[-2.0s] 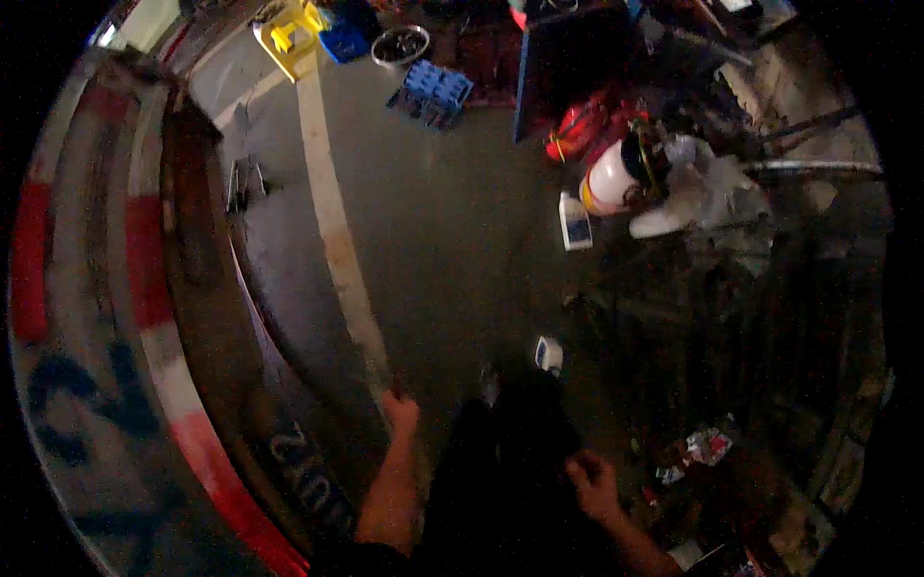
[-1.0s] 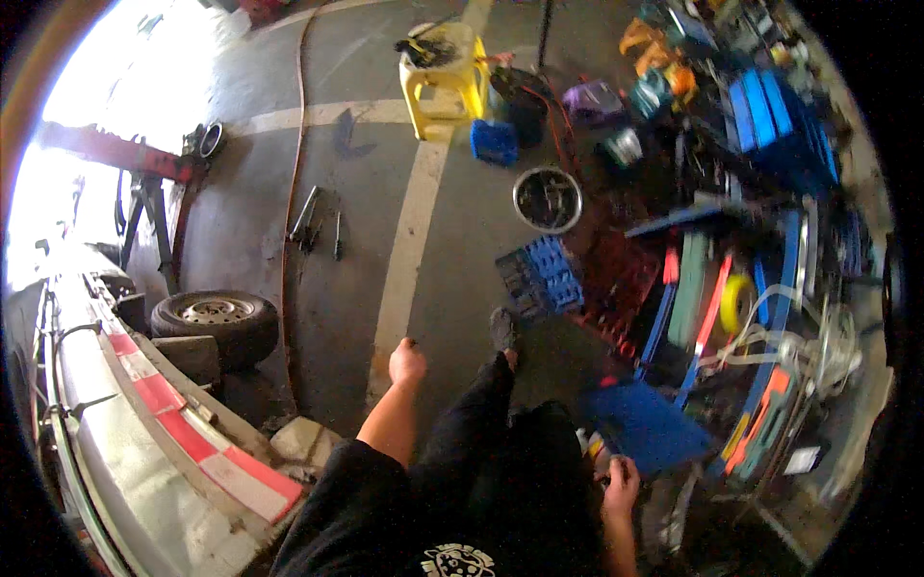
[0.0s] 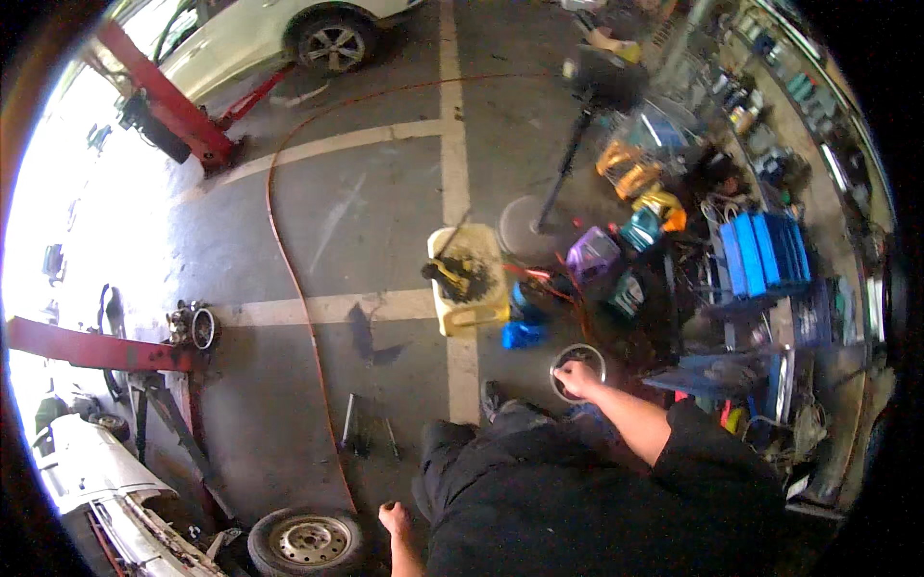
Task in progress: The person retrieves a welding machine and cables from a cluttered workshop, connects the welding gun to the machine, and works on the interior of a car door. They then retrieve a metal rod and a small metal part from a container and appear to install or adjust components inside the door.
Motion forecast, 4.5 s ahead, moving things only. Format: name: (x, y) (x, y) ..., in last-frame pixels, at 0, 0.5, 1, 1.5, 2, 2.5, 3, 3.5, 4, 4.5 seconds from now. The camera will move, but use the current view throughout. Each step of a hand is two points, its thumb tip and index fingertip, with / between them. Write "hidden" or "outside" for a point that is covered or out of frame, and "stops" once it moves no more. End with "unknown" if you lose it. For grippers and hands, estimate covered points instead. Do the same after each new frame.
grey portable welding machine: hidden hidden hidden hidden hidden (869, 220) (869, 220) (869, 220) (869, 220) (869, 264)
left hand: (396, 501)/(395, 501) (307, 407)/(308, 408) (282, 243)/(281, 243) (360, 151)/(359, 152) (507, 57)/(505, 58) (668, 44)/(668, 44) (773, 104)/(776, 103) (843, 120)/(846, 116) unknown
right hand: (553, 377)/(559, 381) (507, 325)/(512, 333) (458, 274)/(468, 285) (498, 123)/(501, 134) (573, 107)/(576, 118) (651, 110)/(652, 120) (653, 142)/(650, 148) (721, 176)/(720, 186) (844, 207)/(849, 218) (882, 264)/(891, 277)

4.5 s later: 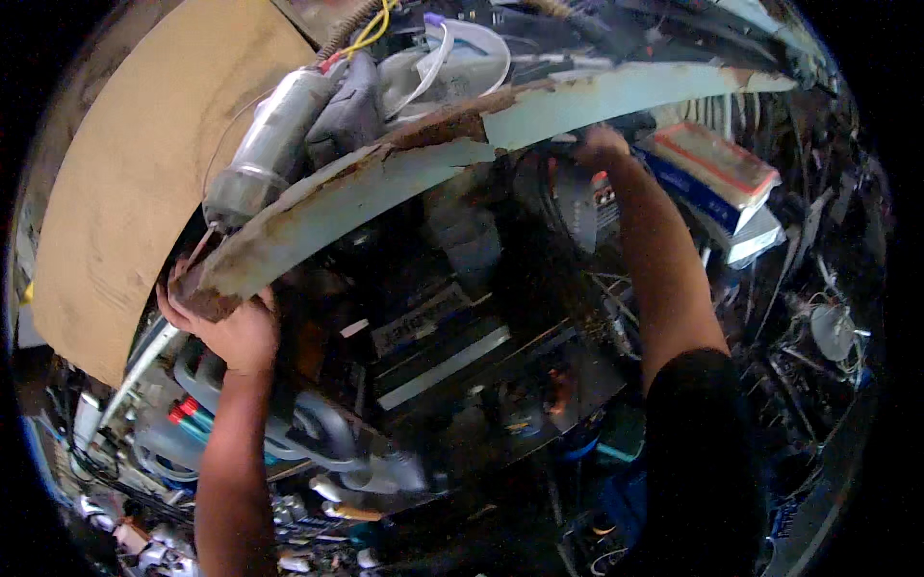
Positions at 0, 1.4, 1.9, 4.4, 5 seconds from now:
grey portable welding machine: (583, 195) (755, 306) (728, 374) hidden (732, 531)
left hand: (254, 263)/(214, 241) (258, 226)/(217, 222) (258, 222)/(216, 216) unknown
right hand: (576, 147)/(591, 116) (809, 227)/(816, 211) (774, 315)/(785, 289) unknown

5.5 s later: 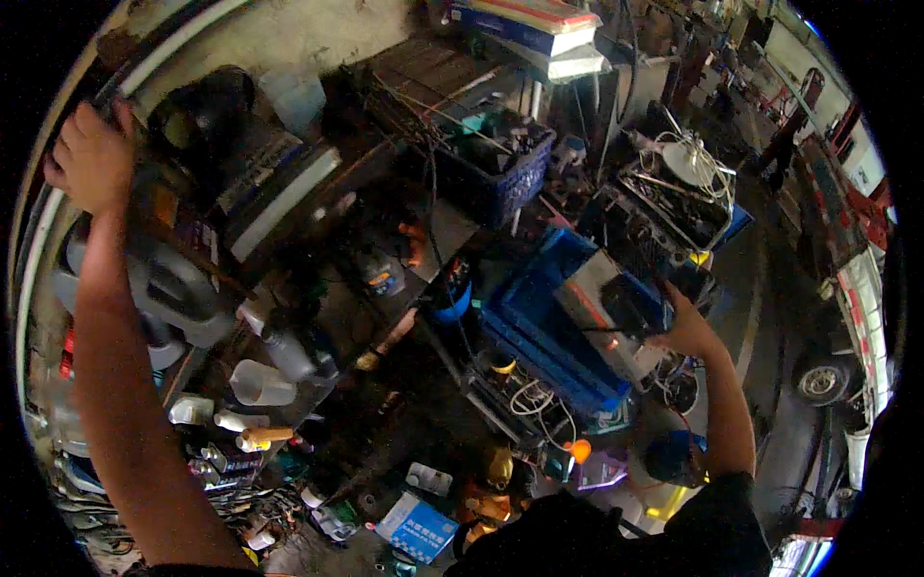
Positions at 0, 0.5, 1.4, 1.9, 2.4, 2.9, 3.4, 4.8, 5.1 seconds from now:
grey portable welding machine: (612, 313) (591, 326) (575, 321) (578, 308) (564, 314) (599, 374) outside outside outside
black welding electrode holder with cable: hidden hidden (313, 92) outside (474, 124) outside outside (778, 566) (800, 514)
left hand: (111, 105)/(84, 107) (109, 108)/(79, 113) (320, 107)/(311, 117) outside (235, 1)/(255, 3) outside outside (778, 567)/(770, 575) (799, 514)/(793, 523)
right hand: (648, 344)/(669, 278) (614, 329)/(624, 302) (591, 330)/(597, 311) (586, 311)/(595, 294) (580, 300)/(584, 287) (610, 365)/(611, 346) outside outside outside

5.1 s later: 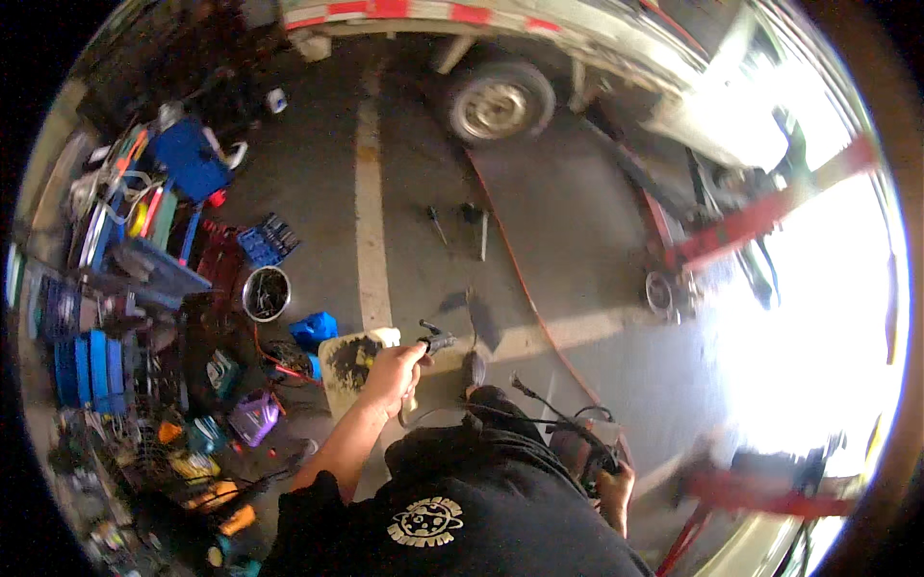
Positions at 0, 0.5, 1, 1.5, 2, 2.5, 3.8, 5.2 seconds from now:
grey portable welding machine: (582, 459) (542, 234) (416, 140) (353, 124) (328, 113) hidden hidden (353, 11)
black welding electrode holder with cable: (435, 340) (353, 233) (280, 125) (241, 74) (246, 45) (272, 26) outside outside
left hand: (422, 345)/(429, 365) (357, 237)/(370, 248) (276, 130)/(285, 140) (240, 76)/(246, 84) (244, 44)/(245, 53) (273, 23)/(274, 29) outside outside
right hand: (602, 472)/(603, 471) (558, 236)/(561, 228) (430, 133)/(438, 132) (364, 123)/(372, 125) (328, 112)/(336, 117) (339, 70)/(345, 74) (306, 31)/(307, 35) (344, 8)/(342, 11)

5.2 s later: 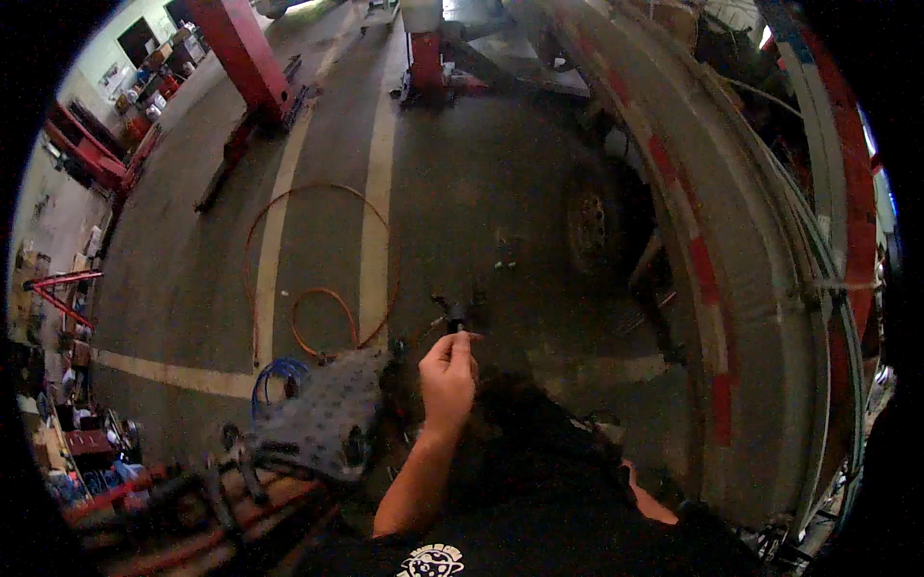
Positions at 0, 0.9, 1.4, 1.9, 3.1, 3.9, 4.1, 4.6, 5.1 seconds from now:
grey portable welding machine: (603, 437) (539, 226) (466, 153) (418, 68) outside outside (484, 3) (492, 22) (493, 27)
black welding electrode holder with cable: (455, 313) (296, 122) (289, 53) (276, 9) outside outside outside outside outside
left hand: (463, 335)/(478, 342) (286, 125)/(299, 125) (279, 59)/(288, 62) (268, 11)/(276, 13) outside outside outside outside outside
right hand: (607, 458)/(612, 458) (544, 236)/(557, 235) (466, 157)/(482, 164) (417, 66)/(427, 71) outside outside (482, 3)/(496, 5) (490, 20)/(493, 24) (489, 24)/(493, 28)

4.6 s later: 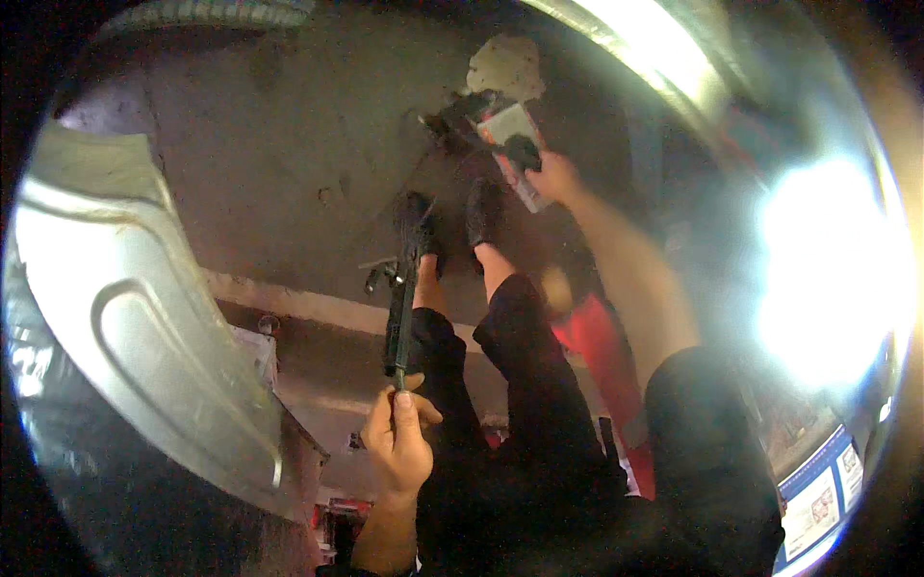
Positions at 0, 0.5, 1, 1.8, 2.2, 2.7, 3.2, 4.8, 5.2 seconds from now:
grey portable welding machine: (517, 151) (516, 150) (511, 143) (508, 138) (480, 147) (553, 146) (527, 126) (708, 222) (708, 222)
black welding electrode holder with cable: (400, 306) (410, 266) (394, 232) (385, 235) (413, 191) (299, 267) (288, 240) (561, 495) (719, 548)
left hand: (401, 395)/(418, 382) (409, 334)/(426, 332) (392, 281)/(407, 281) (401, 265)/(402, 269) (453, 192)/(433, 201) (317, 253)/(305, 258) (290, 270)/(297, 267) (542, 557)/(531, 540) (567, 555)/(551, 528)
right hand: (528, 172)/(538, 163) (528, 174)/(537, 164) (524, 177)/(536, 158) (519, 162)/(533, 161) (490, 190)/(491, 197) (581, 134)/(575, 137) (560, 128)/(549, 124) (603, 469)/(537, 480) outside/(658, 517)

